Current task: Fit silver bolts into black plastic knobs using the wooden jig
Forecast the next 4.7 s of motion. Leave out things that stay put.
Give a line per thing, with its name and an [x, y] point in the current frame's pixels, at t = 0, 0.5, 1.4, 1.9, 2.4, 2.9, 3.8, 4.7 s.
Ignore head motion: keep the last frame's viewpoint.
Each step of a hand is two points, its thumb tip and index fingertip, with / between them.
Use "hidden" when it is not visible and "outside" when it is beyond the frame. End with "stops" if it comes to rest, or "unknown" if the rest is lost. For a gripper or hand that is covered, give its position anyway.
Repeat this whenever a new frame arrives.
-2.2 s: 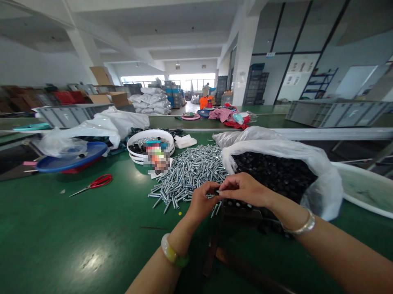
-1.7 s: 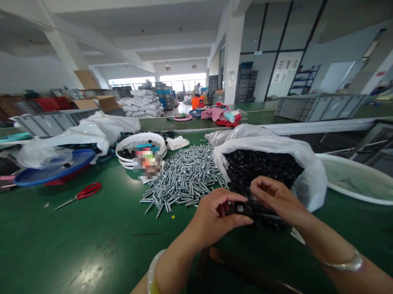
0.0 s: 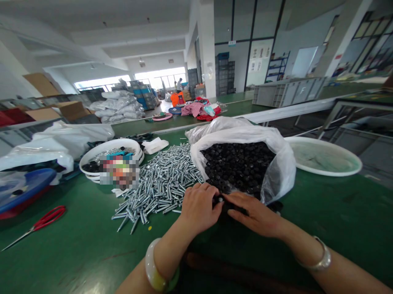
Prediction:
black knob with silver bolt: [219, 199] [218, 200] [194, 204] stops
black plastic caps: hidden hidden hidden [221, 169] [183, 190] [192, 202] [204, 213] [198, 203]
black plastic caps: hidden hidden hidden [237, 164] [233, 177] [217, 196] [227, 208] [207, 198]
left hand: [222, 202]/[219, 196] [225, 205]/[220, 196] [226, 173]/[225, 174] [223, 169]/[222, 169] [190, 187]/[190, 186] [194, 202]/[198, 196] [209, 222]/[208, 202] [202, 202]/[205, 199]
right hand: [230, 214]/[220, 198] [249, 188]/[245, 182] [245, 185]/[243, 182] [235, 165]/[234, 165] [229, 171]/[230, 180] [215, 194]/[210, 197] [227, 179]/[213, 182] [213, 192]/[212, 189]

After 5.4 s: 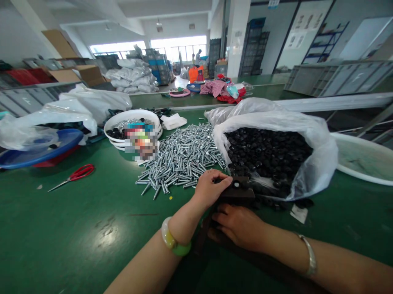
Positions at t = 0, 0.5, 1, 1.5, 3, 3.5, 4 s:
wooden-handled hammer: [241, 252] [241, 252] [241, 252] [241, 252] hidden [286, 206] [280, 194]
left hand: [229, 179]/[230, 181] [229, 179]/[228, 181] [221, 176]/[225, 177] [216, 179]/[224, 177] [203, 173]/[204, 171] [205, 177]/[207, 175] [212, 181]/[211, 182]
right hand: [222, 225]/[214, 221] [249, 203]/[253, 201] [238, 188]/[229, 181] [232, 203]/[227, 180] unknown

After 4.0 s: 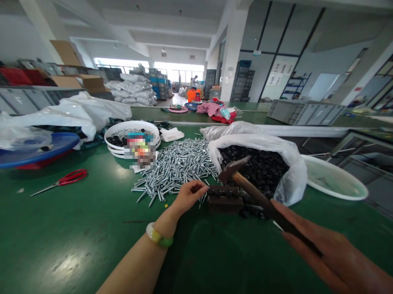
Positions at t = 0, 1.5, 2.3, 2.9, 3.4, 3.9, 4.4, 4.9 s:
wooden-handled hammer: [261, 198] hidden [229, 239] stops
black knob with silver bolt: [211, 191] [211, 191] [219, 193] hidden hidden hidden hidden hidden
pair of black knobs with bolts: [232, 192] [232, 192] [238, 194] outside hidden hidden hidden hidden
left hand: [208, 190]/[207, 192] [208, 182]/[208, 186] [226, 196]/[226, 189] unknown

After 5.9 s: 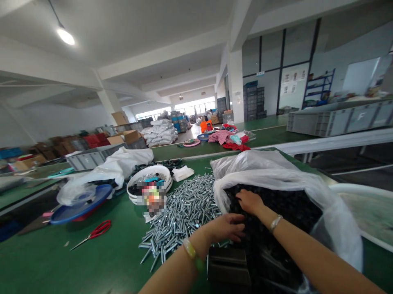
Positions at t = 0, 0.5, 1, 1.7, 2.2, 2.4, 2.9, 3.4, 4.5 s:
black plastic knob: hidden [214, 234] [199, 257] [173, 240] [171, 242] [171, 251] [173, 253] [190, 259] [200, 258]
silver bolt: hidden hidden hidden hidden [167, 237] [169, 250] [175, 252] [190, 259] [200, 258]
left hand: [243, 224]/[243, 216] [219, 242]/[220, 231] [209, 250]/[215, 236] [192, 238]/[190, 231] [193, 242]/[191, 235] [195, 250]/[193, 242] [196, 257]/[193, 245] [210, 264]/[210, 250] [200, 243]/[202, 239]
right hand: [239, 198]/[236, 198] [248, 220]/[246, 219] [215, 250]/[209, 250] [195, 212]/[197, 206] [187, 227]/[185, 223] [189, 242]/[186, 240] [211, 235]/[212, 236] [227, 238]/[224, 232] [222, 211]/[219, 206]

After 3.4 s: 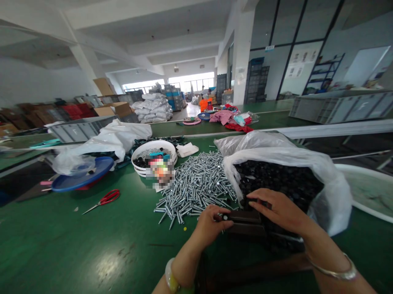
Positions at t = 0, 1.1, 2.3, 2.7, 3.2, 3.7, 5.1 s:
black plastic knob: [225, 217] [240, 216] stops
silver bolt: [225, 217] [240, 216] stops
black plastic knob: hidden [211, 209] [243, 201] [237, 203] [221, 217] [232, 219] [238, 220]
silver bolt: hidden hidden [251, 204] [238, 210] [222, 217] [232, 219] [238, 220]
left hand: [232, 223]/[231, 213] [219, 208]/[220, 205] [257, 211]/[251, 202] [251, 207]/[244, 201] [223, 220]/[222, 214] [235, 221]/[234, 214] [220, 195]/[219, 189]
right hand: [252, 203]/[246, 199] [240, 182]/[236, 178] [258, 200]/[253, 203] [247, 213]/[240, 190] [251, 209]/[243, 195] [255, 205]/[248, 194] [222, 189]/[225, 196]

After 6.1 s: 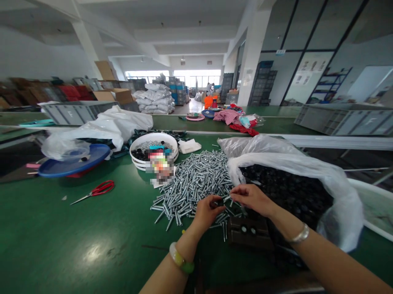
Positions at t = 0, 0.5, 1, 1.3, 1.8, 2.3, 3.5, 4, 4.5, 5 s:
black plastic knob: [218, 203] [219, 207] [218, 210] [232, 225] [235, 225] [237, 226] stops
silver bolt: [227, 198] [226, 206] [219, 210] [232, 225] [235, 226] stops
black plastic knob: hidden hidden hidden hidden hidden hidden [230, 202] [215, 194] [215, 194] [220, 196]
left hand: [225, 208]/[222, 200] [230, 211]/[226, 205] [228, 221]/[224, 211] [238, 235]/[237, 225] [245, 233]/[244, 226] [242, 233]/[240, 225] [231, 205]/[228, 197] [214, 193]/[214, 191] [213, 193]/[216, 193] [219, 195]/[222, 195]
right hand: [230, 195]/[229, 196] [230, 209]/[230, 206] [243, 204]/[242, 207] [262, 210]/[261, 215] [280, 205]/[279, 209] [278, 197]/[275, 198] [233, 199]/[233, 204] [225, 193]/[224, 189] [226, 190]/[224, 181] [230, 195]/[227, 196]

